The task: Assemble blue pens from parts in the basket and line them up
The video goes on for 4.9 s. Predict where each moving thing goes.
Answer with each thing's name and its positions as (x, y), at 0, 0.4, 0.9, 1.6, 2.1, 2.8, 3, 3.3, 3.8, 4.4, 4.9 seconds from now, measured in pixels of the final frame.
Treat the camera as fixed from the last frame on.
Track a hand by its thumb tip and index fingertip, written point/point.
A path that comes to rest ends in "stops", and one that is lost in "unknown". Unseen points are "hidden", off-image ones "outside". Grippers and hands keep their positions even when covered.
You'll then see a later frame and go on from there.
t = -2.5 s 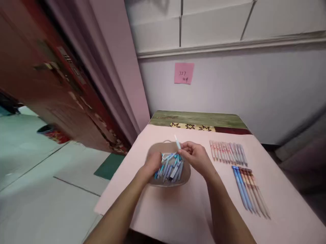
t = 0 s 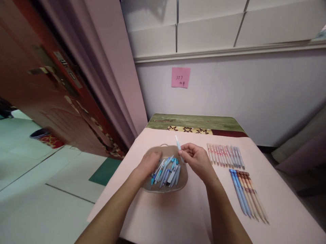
pale blue pen body with refill: (179, 147) (179, 152) (195, 175) stops
left hand: (159, 159)/(161, 159) (154, 164)/(152, 161) (135, 164)/(134, 161) (132, 154)/(132, 154) (133, 156)/(132, 157) (161, 186)/(161, 186) (151, 176)/(153, 171) (143, 167)/(145, 165) (148, 163)/(150, 163) (156, 165)/(159, 166) (169, 163)/(168, 149)
right hand: (179, 151)/(180, 152) (181, 154)/(180, 152) (199, 176)/(200, 176) (166, 166)/(164, 166) (171, 157)/(171, 158) (163, 186)/(163, 187) (174, 193)/(175, 197) (188, 187)/(188, 187) (186, 192)/(186, 192) (191, 178)/(190, 180) (193, 173)/(194, 172)

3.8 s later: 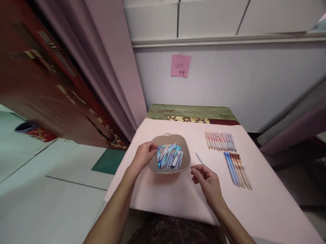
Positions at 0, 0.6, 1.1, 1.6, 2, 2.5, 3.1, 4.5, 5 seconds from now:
light blue upper pen barrel: hidden hidden (171, 141) (176, 144) (160, 144) (162, 145) (165, 146) (168, 151) (171, 153)
left hand: (156, 150)/(157, 149) (161, 151)/(164, 152) (175, 149)/(173, 136) (184, 151)/(174, 138) (166, 150)/(157, 140) (164, 143)/(164, 142) (164, 148)/(165, 147) (168, 150)/(170, 151) (171, 151)/(173, 152)
right hand: (193, 169)/(192, 170) (196, 159)/(194, 161) (198, 155)/(197, 155) (182, 147)/(182, 147) (184, 144)/(184, 143) (176, 151)/(176, 150) (206, 147)/(206, 146) (186, 153)/(185, 151) (177, 163)/(172, 155)

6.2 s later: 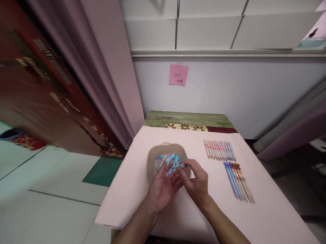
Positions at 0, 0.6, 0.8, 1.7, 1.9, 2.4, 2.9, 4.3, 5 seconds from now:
light blue upper pen barrel: (178, 165) (170, 164) (159, 158) (135, 166) (136, 166) (149, 164) (156, 165) (155, 163) (145, 167)
small white pen clicker part: hidden hidden hidden hidden hidden (167, 158) (162, 166) (171, 166) hidden
left hand: (168, 163)/(174, 165) (170, 163)/(172, 160) (156, 158)/(155, 156) (134, 165)/(135, 162) (134, 165)/(134, 163) (147, 165)/(149, 161) (155, 164)/(158, 161) (153, 163)/(154, 161) (142, 166)/(144, 165)
right hand: (179, 167)/(178, 164) (171, 163)/(169, 162) (180, 156)/(178, 148) unknown

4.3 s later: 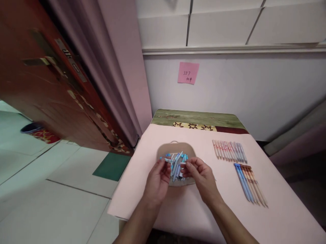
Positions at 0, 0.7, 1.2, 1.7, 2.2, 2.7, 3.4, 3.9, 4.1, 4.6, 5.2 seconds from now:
light blue upper pen barrel: (166, 160) (155, 163) (156, 164) (155, 169) (152, 175) (154, 180) (162, 180) (169, 179) (172, 179) (177, 180) (165, 181)
small white pen clicker part: (183, 163) hidden hidden hidden hidden hidden (189, 178) (196, 178) (197, 180) (200, 183) (195, 183)
left hand: (164, 160)/(165, 158) (153, 163)/(155, 161) (153, 166)/(156, 162) (152, 169)/(155, 166) (150, 175)/(152, 174) (152, 178)/(154, 178) (160, 180)/(163, 178) (167, 180)/(171, 177) (170, 180)/(174, 177) (184, 184)/(182, 180) (165, 180)/(167, 180)
right hand: (188, 163)/(186, 164) (181, 165)/(179, 165) (184, 197)/(184, 200) (176, 172)/(174, 173) (173, 171)/(172, 171) (168, 176)/(169, 170) (190, 178)/(193, 182) (197, 181)/(202, 193) (199, 184)/(200, 188) (204, 189)/(202, 186) (198, 186)/(199, 190)

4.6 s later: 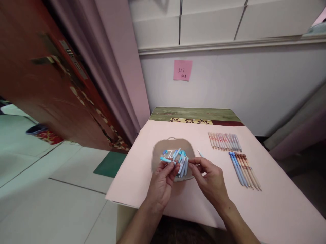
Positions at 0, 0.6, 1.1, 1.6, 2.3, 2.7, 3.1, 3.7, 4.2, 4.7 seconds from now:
light blue upper pen barrel: (168, 161) (157, 162) (147, 162) (150, 163) (145, 159) (144, 161) (145, 161) (158, 163) (174, 167) (169, 155)
left hand: (174, 164)/(172, 161) (157, 162)/(158, 161) (150, 163)/(151, 162) (150, 163)/(152, 160) (147, 161)/(149, 159) (145, 162)/(147, 161) (146, 162)/(147, 161) (156, 164)/(159, 161) (175, 167)/(176, 166) (170, 159)/(172, 159)
right hand: (191, 165)/(190, 164) (186, 164)/(188, 169) (181, 160)/(181, 161) (179, 162)/(179, 165) (194, 153)/(193, 154) (165, 155)/(164, 156) (162, 157)/(162, 158) (172, 165)/(172, 165) (183, 171)/(180, 165) (214, 152)/(213, 153)

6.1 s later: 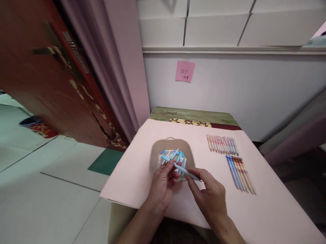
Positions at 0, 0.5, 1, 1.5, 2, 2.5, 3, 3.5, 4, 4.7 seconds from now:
pale blue pen body with refill: (186, 172) (184, 171) (182, 171) (183, 171) (183, 173) (188, 167) (199, 166) (200, 164) (191, 170) (185, 174)
light blue upper pen barrel: (168, 160) (166, 159) (167, 160) (166, 158) (168, 159) (182, 151) (196, 152) (197, 151) (181, 160) (178, 165)
left hand: (174, 161)/(176, 162) (172, 161)/(174, 162) (174, 160)/(175, 162) (174, 160)/(174, 161) (175, 161)/(176, 164) (167, 151)/(166, 151) (178, 151)/(180, 152) (179, 149)/(180, 150) (175, 150)/(178, 152) (175, 155)/(176, 160)
right hand: (191, 176)/(189, 172) (188, 176)/(187, 173) (186, 174)/(186, 176) (188, 175)/(187, 179) (187, 177)/(184, 179) (190, 174)/(188, 171) (200, 170)/(196, 169) (202, 170)/(197, 170) (194, 177)/(192, 176) (190, 181)/(190, 181)

